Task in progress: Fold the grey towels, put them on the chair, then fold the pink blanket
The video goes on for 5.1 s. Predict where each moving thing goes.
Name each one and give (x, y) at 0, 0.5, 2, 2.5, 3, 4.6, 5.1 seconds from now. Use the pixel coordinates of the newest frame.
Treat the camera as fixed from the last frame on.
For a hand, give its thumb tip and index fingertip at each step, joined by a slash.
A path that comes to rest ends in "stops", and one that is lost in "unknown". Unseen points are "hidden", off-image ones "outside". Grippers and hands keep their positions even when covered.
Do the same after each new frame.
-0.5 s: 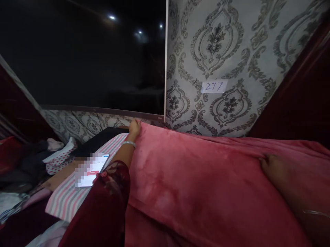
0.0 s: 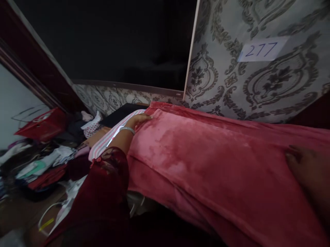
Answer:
pink fleece blanket: (274, 176) (275, 187) (282, 192) (269, 178) (268, 193) (267, 190) (288, 198)

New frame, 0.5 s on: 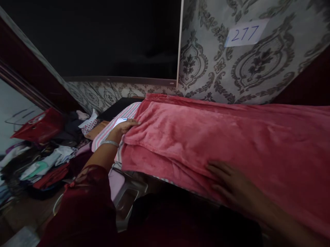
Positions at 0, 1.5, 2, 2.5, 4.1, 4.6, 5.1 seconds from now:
pink fleece blanket: (253, 151) (258, 153) (247, 142) (247, 155) (246, 154) (261, 156) (243, 153)
left hand: (142, 124)/(141, 125) (130, 133)/(129, 131) (126, 135)/(126, 136) (124, 147)/(121, 146) (121, 148)/(119, 147) (118, 139)/(118, 136) (118, 151)/(120, 149)
right hand: (214, 180)/(206, 171) (224, 187)/(215, 179) (262, 167)/(249, 160) (246, 188)/(236, 184) (242, 201)/(229, 189) (245, 198)/(233, 183) (230, 170)/(219, 165)

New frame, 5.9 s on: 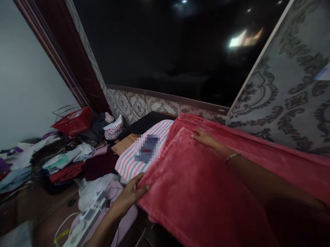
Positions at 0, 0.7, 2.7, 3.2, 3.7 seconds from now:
pink fleece blanket: (284, 223) (248, 187) outside outside outside
left hand: (153, 185)/(153, 175) (154, 166)/(151, 168) unknown
right hand: (191, 135)/(191, 133) (186, 125)/(189, 127) unknown

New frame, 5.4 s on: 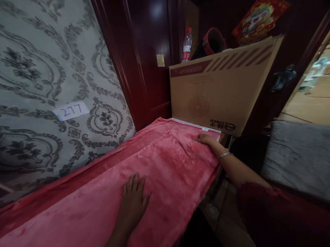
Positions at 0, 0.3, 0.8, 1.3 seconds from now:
pink fleece blanket: (108, 196) (106, 198) (94, 219) (100, 214)
right hand: (191, 140)/(196, 139) (181, 142)/(181, 139) (182, 179)/(176, 169) (203, 137)/(199, 131)

